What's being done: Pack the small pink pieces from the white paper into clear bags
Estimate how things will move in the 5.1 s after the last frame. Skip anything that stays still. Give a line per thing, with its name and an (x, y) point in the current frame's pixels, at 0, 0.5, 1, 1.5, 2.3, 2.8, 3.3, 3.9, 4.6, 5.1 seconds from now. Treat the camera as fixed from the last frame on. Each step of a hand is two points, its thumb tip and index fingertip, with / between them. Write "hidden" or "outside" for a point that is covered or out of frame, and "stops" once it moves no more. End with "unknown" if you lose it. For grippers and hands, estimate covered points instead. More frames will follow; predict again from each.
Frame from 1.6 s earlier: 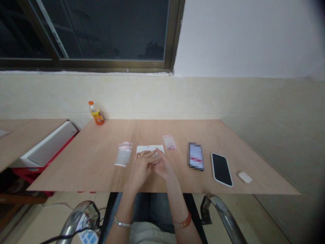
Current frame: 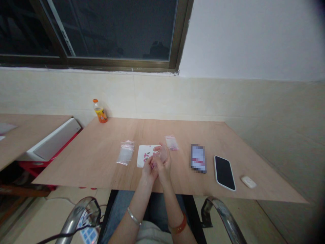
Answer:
small clear zip bag: (161, 154) (172, 156) (174, 157) (174, 157) (171, 156) (144, 153) (127, 156) (128, 152) stops
handful of small pink pieces: (152, 165) (145, 169) (145, 170) (144, 168) (142, 164) hidden hidden hidden hidden hidden
left hand: (154, 156)/(156, 151) (144, 167)/(145, 160) (142, 167)/(142, 164) (141, 165)/(142, 161) (139, 160)/(142, 158) (128, 147)/(135, 151) unknown
right hand: (154, 154)/(159, 146) (176, 150)/(172, 146) (178, 150)/(174, 147) (178, 150)/(175, 146) (173, 151)/(169, 148) (148, 151)/(144, 147) (121, 170)/(122, 160) (120, 172)/(122, 160) (152, 149)/(151, 143) unknown

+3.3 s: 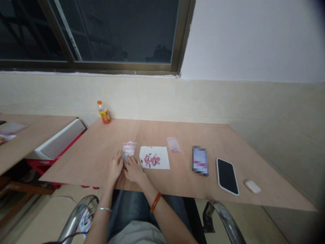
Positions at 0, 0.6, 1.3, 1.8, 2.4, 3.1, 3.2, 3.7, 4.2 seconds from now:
small clear zip bag: (174, 144) (174, 144) (174, 144) (174, 144) (174, 144) (177, 160) (177, 162) (176, 161) (154, 171)
right hand: (123, 169)/(123, 160) (122, 172)/(123, 160) (153, 149)/(152, 144) unknown

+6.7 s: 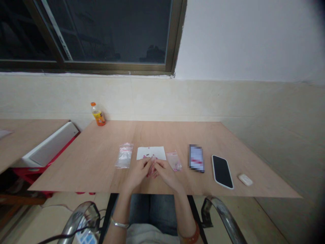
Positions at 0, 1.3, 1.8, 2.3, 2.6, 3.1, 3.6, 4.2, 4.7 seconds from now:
small clear zip bag: (153, 167) (156, 159) (160, 159) (152, 156) (158, 156) (176, 154) (176, 154) (175, 154) (172, 153)
handful of small pink pieces: hidden hidden hidden hidden (148, 167) (149, 169) (141, 161) (143, 160) (143, 160)
left hand: (154, 159)/(152, 171) (148, 164)/(157, 155) (144, 153)/(146, 149) (147, 156)/(150, 151) (149, 163)/(149, 157) (149, 168)/(147, 161) (140, 157)/(140, 156) (139, 156)/(143, 155) (140, 154)/(144, 155)
right hand: (151, 162)/(151, 171) (159, 151)/(153, 156) (158, 153)/(158, 153) (144, 161)/(158, 148) (149, 157)/(160, 149) (168, 152)/(175, 152) (167, 152)/(174, 152) (166, 152)/(172, 152) (165, 155)/(164, 152)

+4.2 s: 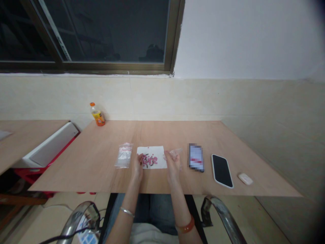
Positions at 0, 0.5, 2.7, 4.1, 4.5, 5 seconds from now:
small clear zip bag: (174, 154) (171, 153) (125, 155) stops
small clear zip bag: (173, 161) (173, 161) (173, 161) (175, 159) (161, 167) (158, 170)
left hand: (138, 156)/(142, 155) (139, 154)/(143, 154) (130, 159)/(133, 155) (140, 155)/(141, 151) (156, 161)/(157, 168) (155, 168)/(156, 171)
right hand: (165, 152)/(172, 152) (165, 155)/(163, 152) (119, 176)/(123, 163) (180, 159)/(180, 154) (164, 168)/(161, 167) (160, 165)/(161, 170)

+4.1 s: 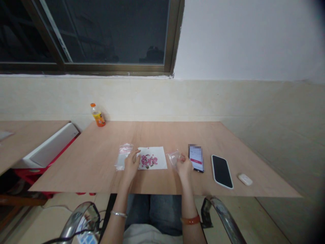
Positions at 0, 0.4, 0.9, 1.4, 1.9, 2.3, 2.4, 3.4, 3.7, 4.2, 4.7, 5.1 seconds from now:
small clear zip bag: (175, 159) (161, 167) (158, 170) (153, 170) (151, 172) (152, 171) (152, 171) (153, 163) (154, 162) (156, 159) (164, 157) (155, 155)
left hand: (140, 155)/(141, 151) (156, 162)/(157, 168) (155, 169)/(156, 172) (155, 168)/(153, 172) (152, 164)/(151, 171) (154, 160)/(152, 168) (154, 160)/(153, 169) (151, 156)/(148, 164) (152, 163)/(157, 163) (151, 162)/(156, 157) (142, 153)/(143, 150) (150, 158)/(154, 153)
right hand: (180, 159)/(180, 155) (164, 168)/(161, 168) (160, 165)/(161, 171) (154, 160)/(154, 172) (154, 163)/(153, 172) (154, 162)/(155, 171) (155, 162)/(155, 170) (155, 159)/(155, 168) (157, 161)/(157, 168) (157, 152)/(151, 153) (161, 151)/(164, 149) (148, 158)/(161, 145)

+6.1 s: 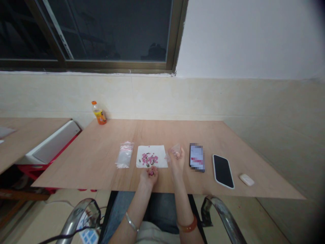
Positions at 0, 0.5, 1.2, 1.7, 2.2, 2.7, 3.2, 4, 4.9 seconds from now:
small clear zip bag: (175, 151) (175, 152) (173, 152) (164, 151) (150, 155) (126, 157) (126, 151) (126, 152) (126, 149)
left hand: (152, 170)/(150, 166) (150, 168)/(148, 166) (146, 165)/(151, 163) (151, 155)/(154, 157) (147, 158)/(148, 151) (123, 166)/(128, 162) (126, 157)/(130, 153) (129, 159)/(131, 153) (131, 149)/(131, 142)
right hand: (169, 151)/(180, 146) (169, 150)/(180, 146) (168, 151)/(177, 146) (157, 153)/(172, 142) (150, 160)/(152, 145) (137, 164)/(132, 159) (129, 171)/(124, 161) (121, 180)/(123, 167) (119, 180)/(124, 166)

